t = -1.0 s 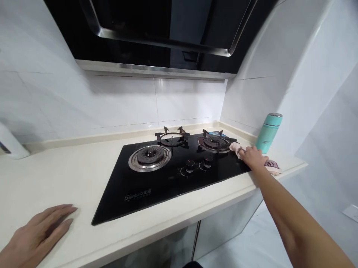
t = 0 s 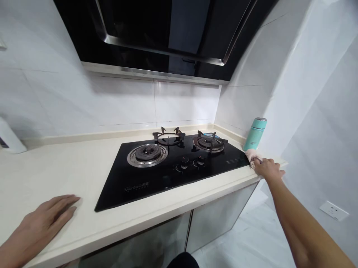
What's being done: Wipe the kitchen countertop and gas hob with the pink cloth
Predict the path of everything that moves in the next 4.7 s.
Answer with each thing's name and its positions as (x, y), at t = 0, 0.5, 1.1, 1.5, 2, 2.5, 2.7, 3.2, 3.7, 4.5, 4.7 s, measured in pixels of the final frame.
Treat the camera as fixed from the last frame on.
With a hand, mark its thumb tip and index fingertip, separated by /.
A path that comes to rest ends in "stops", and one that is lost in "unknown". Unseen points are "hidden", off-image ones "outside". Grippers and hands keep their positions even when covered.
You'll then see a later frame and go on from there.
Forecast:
pink cloth: (209, 173) (204, 178) (89, 232) (113, 189) (128, 209) (132, 203) (85, 225) (68, 234) (48, 245) outside outside
left hand: (74, 208)/(80, 201) (78, 208)/(86, 200) (76, 215)/(88, 204) (77, 207)/(88, 202) (97, 200)/(101, 184) (164, 200)/(164, 185) (127, 210)/(125, 187) unknown

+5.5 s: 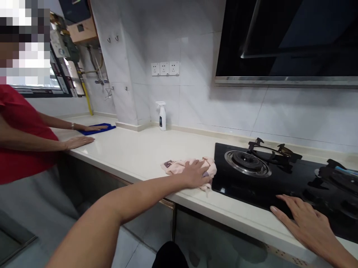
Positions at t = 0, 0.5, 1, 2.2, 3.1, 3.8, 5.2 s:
pink cloth: (190, 170) (185, 177) (190, 167) (175, 180) stops
left hand: (213, 178)/(210, 168) (210, 185)/(208, 173) (212, 172)/(208, 164) (202, 190)/(199, 176) (199, 184)/(197, 174) (200, 184)/(196, 173) (192, 182)/(191, 170)
right hand: (275, 207)/(275, 197) (242, 198)/(243, 185) (242, 197)/(243, 183) (240, 195)/(241, 182) stops

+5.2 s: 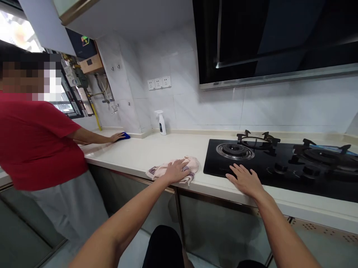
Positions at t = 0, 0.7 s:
pink cloth: (175, 170) (157, 167)
left hand: (189, 170)/(188, 162) (175, 165)/(171, 160)

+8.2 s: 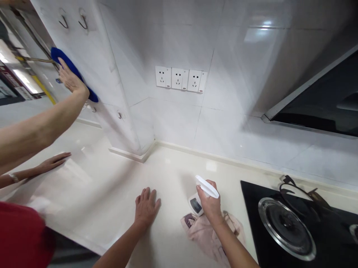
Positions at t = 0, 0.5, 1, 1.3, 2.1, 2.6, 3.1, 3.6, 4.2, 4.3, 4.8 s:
white spray bottle: (201, 198) (194, 195) (192, 197) (192, 197) (213, 163) (209, 145) (210, 147) (229, 153) (244, 165) (245, 168) (243, 163)
right hand: (198, 185)/(203, 184) (190, 195)/(193, 178) (187, 194)/(189, 177) (185, 191)/(185, 181) (213, 150)/(216, 141) (210, 130)/(214, 125) (212, 131)/(216, 127) (231, 136)/(237, 136) (249, 146)/(254, 148) (249, 148)/(256, 149) (244, 143)/(253, 143)

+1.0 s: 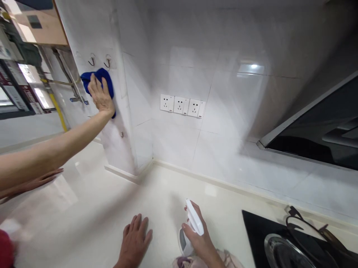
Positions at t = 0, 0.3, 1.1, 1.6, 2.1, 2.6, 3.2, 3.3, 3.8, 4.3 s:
white spray bottle: (189, 229) (189, 229) (212, 189) (208, 168) (209, 170) (229, 179) (245, 194) (246, 198) (244, 191) (232, 197)
right hand: (184, 225)/(187, 204) (182, 221)/(183, 209) (212, 175)/(215, 164) (209, 153)/(213, 148) (211, 155)/(215, 151) (230, 161)/(236, 160) (248, 173)/(254, 175) (248, 175)/(256, 176) (243, 169)/(252, 169) (231, 175)/(237, 176)

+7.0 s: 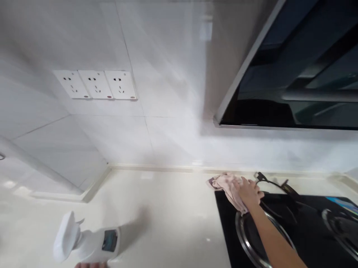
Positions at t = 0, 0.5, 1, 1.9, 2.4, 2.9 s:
pink cloth: (230, 189) (161, 187) (191, 186) (123, 191) (166, 244) (163, 196)
right hand: (235, 181)/(241, 177) (151, 194)/(158, 184) (187, 190)/(188, 185) (114, 204)/(115, 196) (166, 266)/(155, 260) (156, 211)/(156, 198)

